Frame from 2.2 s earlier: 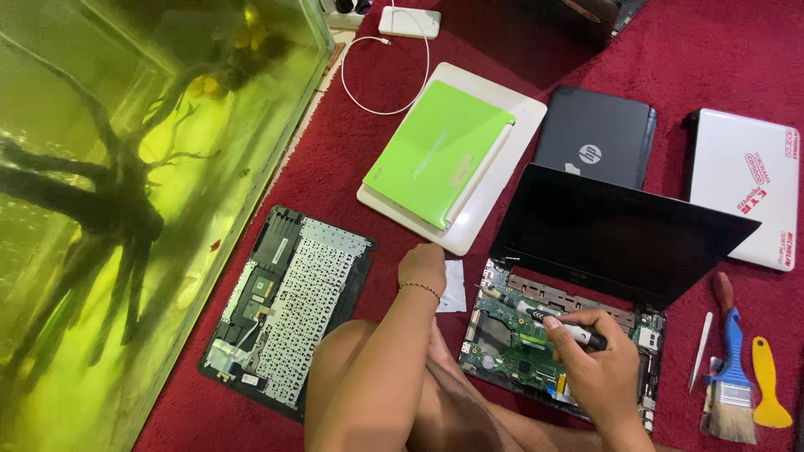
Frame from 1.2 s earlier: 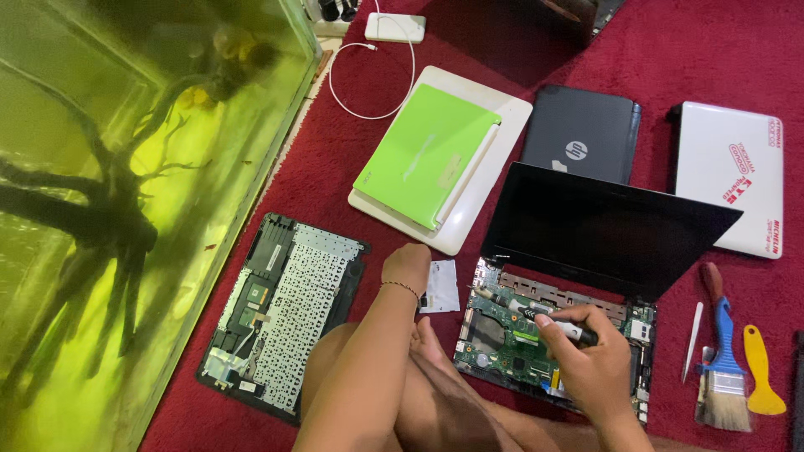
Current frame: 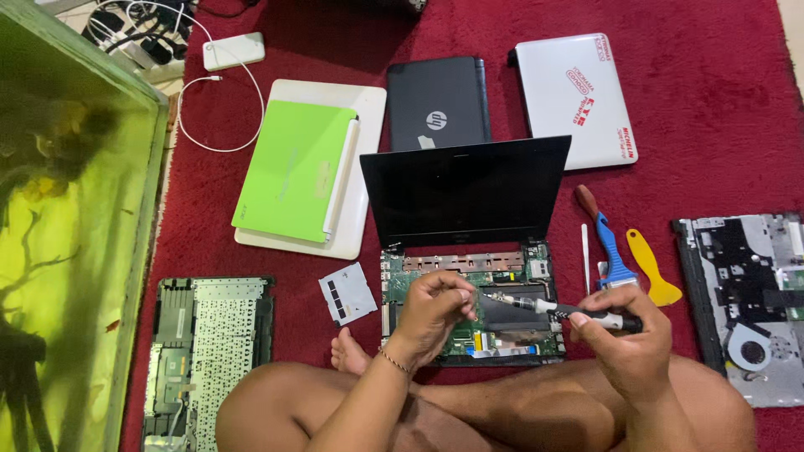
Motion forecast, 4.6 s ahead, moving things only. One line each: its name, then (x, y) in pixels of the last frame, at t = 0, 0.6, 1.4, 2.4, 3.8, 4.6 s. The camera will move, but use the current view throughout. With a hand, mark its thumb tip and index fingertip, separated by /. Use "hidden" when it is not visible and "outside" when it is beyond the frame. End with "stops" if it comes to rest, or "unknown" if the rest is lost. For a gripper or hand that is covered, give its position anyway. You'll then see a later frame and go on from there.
black and silver screwdriver: (563, 310) (553, 312) (601, 331) (584, 324) (542, 357) (526, 360)
left hand: (470, 294)/(470, 291) (470, 295)/(470, 292) (485, 342)/(491, 327) (478, 362)/(497, 343) (486, 333)/(495, 340) (481, 335)/(491, 343)
right hand: (574, 314)/(593, 312) (564, 315)/(583, 315) (618, 337)/(640, 335) (593, 326)/(609, 322) (535, 363)/(545, 354) (517, 366)/(528, 358)

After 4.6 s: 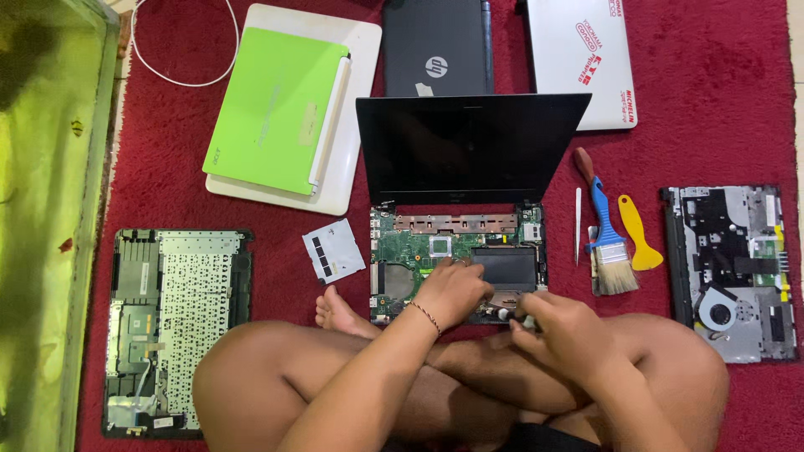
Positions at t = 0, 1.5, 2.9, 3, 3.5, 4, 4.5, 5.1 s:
black and silver screwdriver: (523, 320) (515, 318) (511, 312) (506, 308) (510, 313) (513, 315) (608, 235) (570, 243)
left hand: (474, 296)/(483, 304) (480, 297)/(486, 303) (481, 297)/(484, 300) (481, 297)/(485, 301) (480, 295)/(485, 298) (460, 294)/(488, 292) (473, 319)/(473, 295) (495, 305)/(498, 298)
right hand: (513, 326)/(524, 318) (510, 324)/(524, 307) (503, 323)/(520, 300) (503, 307)/(527, 303) (513, 322)/(508, 302) (505, 321)/(524, 308) (612, 235)/(623, 246) (573, 268)/(579, 263)

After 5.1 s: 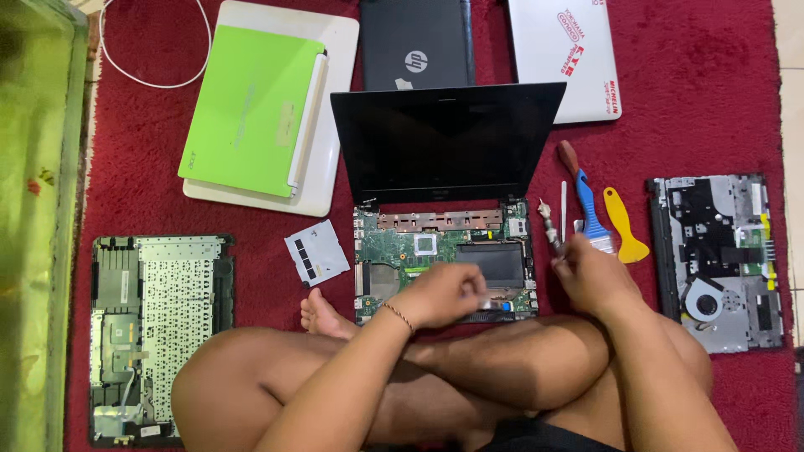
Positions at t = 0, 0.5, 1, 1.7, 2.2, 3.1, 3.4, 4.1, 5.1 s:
white ribbon cable with blue ends: (495, 304) (473, 280) (473, 265) (473, 262) (472, 263) (471, 262) (470, 260) (478, 271) hidden
left hand: (478, 304)/(481, 297) (470, 275)/(473, 266) (464, 301)/(460, 303) (464, 300)/(457, 297) (460, 298)/(456, 297) (464, 291)/(458, 292) (464, 288)/(461, 290) (468, 278)/(467, 273) (497, 311)/(505, 310)
right hand: (558, 264)/(564, 258) (480, 311)/(481, 308) (494, 298)/(480, 304) (493, 296)/(486, 305) (491, 297)/(486, 301) (483, 297)/(482, 294) (484, 294)/(486, 292) (519, 305)/(533, 280) (530, 313)/(528, 279)

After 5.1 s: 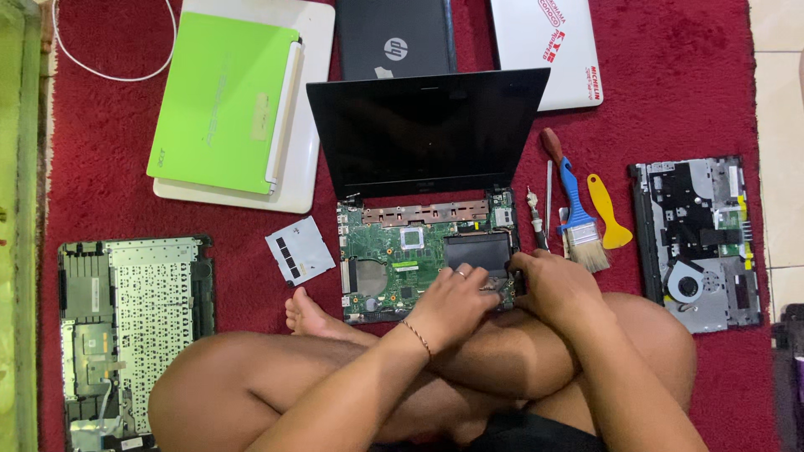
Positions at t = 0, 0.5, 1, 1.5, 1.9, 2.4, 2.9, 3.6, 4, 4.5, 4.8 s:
black and silver screwdriver: (538, 226) (538, 226) (538, 226) (538, 226) (538, 226) (538, 226) (538, 226) (538, 226) (538, 226) (547, 208) (563, 194)
white ribbon cable with blue ends: hidden hidden hidden hidden hidden (486, 293) (492, 297) hidden hidden (469, 301) (469, 301)
left hand: (484, 304)/(493, 303) (484, 303)/(499, 297) (484, 302)/(501, 290) (484, 301)/(500, 294) (482, 301)/(499, 294) (484, 299)/(478, 292) (483, 297)/(482, 302) (489, 302)/(494, 301) (500, 312)/(501, 293) (317, 235)/(322, 246) (279, 232)/(283, 234)
right hand: (517, 304)/(514, 271) (520, 287)/(523, 271) (521, 290)/(523, 272) (520, 280)/(526, 267) (517, 292)/(525, 275) (512, 293)/(518, 274) (513, 296)/(520, 270) (518, 288)/(527, 267) (547, 231)/(552, 222) (543, 221)/(557, 226) (567, 208)/(573, 193)

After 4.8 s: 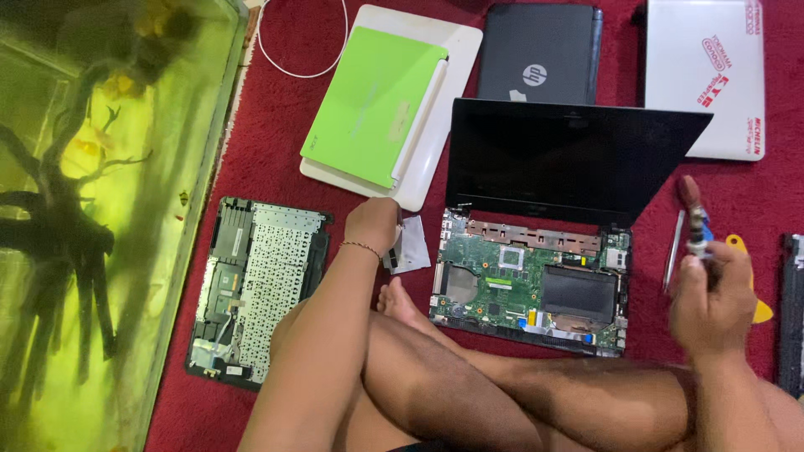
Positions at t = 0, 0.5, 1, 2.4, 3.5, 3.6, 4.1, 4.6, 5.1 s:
black and silver screwdriver: (699, 246) (691, 256) (649, 286) (659, 315) (685, 351) (682, 353) (677, 349) (667, 351) (659, 344)
left hand: (388, 225)/(390, 227) (393, 229)/(395, 232) (548, 266)/(548, 266) (550, 285)/(556, 264) (576, 343)/(605, 340) (576, 345)/(606, 341) (572, 347)/(605, 341) (574, 346)/(608, 335) (588, 355)/(603, 334)
right hand: (696, 263)/(706, 248) (681, 270)/(707, 256) (662, 307)/(683, 304) (683, 329)/(702, 328) (678, 356)/(695, 346) (676, 358)/(691, 350) (669, 356)/(686, 348) (653, 358)/(688, 350) (641, 353)/(670, 341)

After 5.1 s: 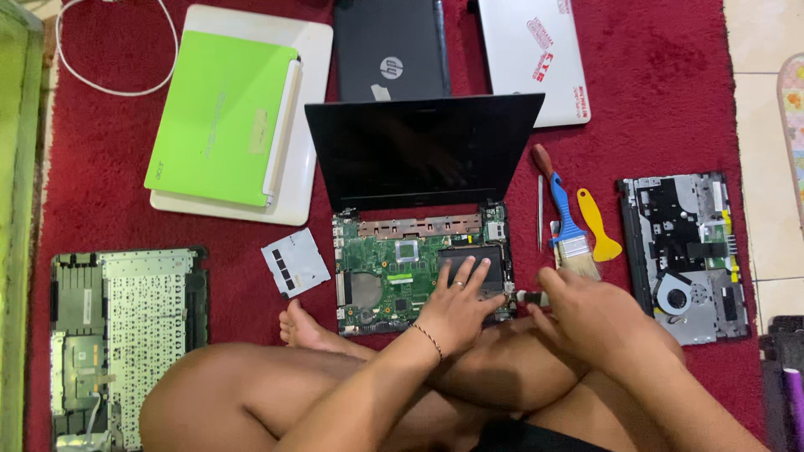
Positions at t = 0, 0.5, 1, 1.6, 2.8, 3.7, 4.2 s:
left hand: (492, 324)/(500, 301) (509, 314)/(494, 296) (507, 316)/(503, 294) (506, 313)/(509, 285) (502, 307)/(508, 286) stops
right hand: (530, 311)/(550, 293) (545, 315)/(563, 299) (549, 318)/(563, 300) (534, 308)/(562, 297) (538, 295)/(559, 293) (534, 310)/(546, 280) (531, 304)/(546, 278)

